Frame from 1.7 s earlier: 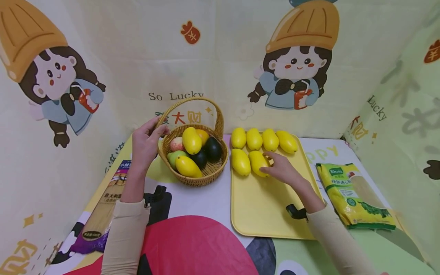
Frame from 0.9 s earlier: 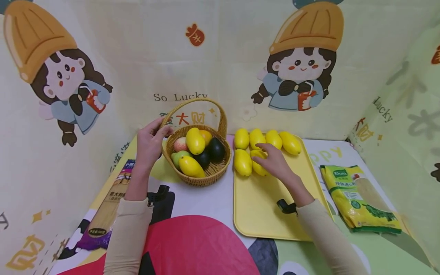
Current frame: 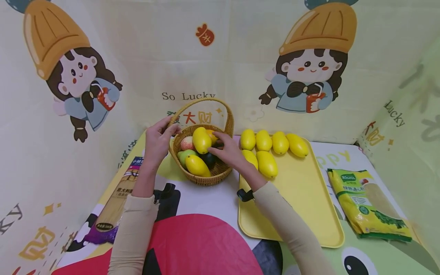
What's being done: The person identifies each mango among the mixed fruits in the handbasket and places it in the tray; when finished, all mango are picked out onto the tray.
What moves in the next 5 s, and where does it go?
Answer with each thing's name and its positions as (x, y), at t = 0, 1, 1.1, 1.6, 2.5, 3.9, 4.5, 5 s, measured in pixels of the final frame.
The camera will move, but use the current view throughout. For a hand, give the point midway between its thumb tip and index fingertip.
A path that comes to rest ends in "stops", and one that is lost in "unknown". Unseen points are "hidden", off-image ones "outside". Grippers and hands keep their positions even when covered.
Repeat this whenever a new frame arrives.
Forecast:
yellow mango: (201, 141) (200, 139) (201, 139) (205, 142) (231, 143) (282, 153) (286, 162) (285, 166)
right hand: (209, 141) (201, 139) (202, 139) (207, 142) (234, 144) (287, 154) (290, 163) (291, 163)

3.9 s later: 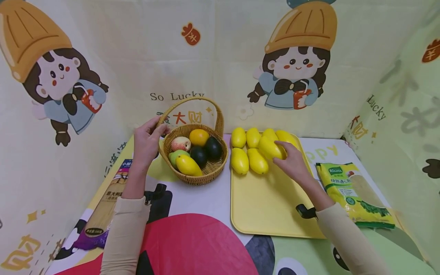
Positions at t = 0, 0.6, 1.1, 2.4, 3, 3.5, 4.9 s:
yellow mango: (271, 150) (275, 159) (275, 162) stops
right hand: (276, 151) (280, 159) (280, 160) (215, 157) (187, 165) (181, 165) (184, 163)

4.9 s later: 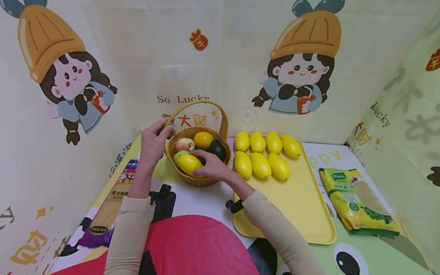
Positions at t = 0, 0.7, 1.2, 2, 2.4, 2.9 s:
yellow mango: (190, 165) (212, 155) (236, 153) (284, 153) (294, 162) (295, 166)
right hand: (189, 164) (210, 151) (233, 150) (284, 148) (294, 158) (300, 163)

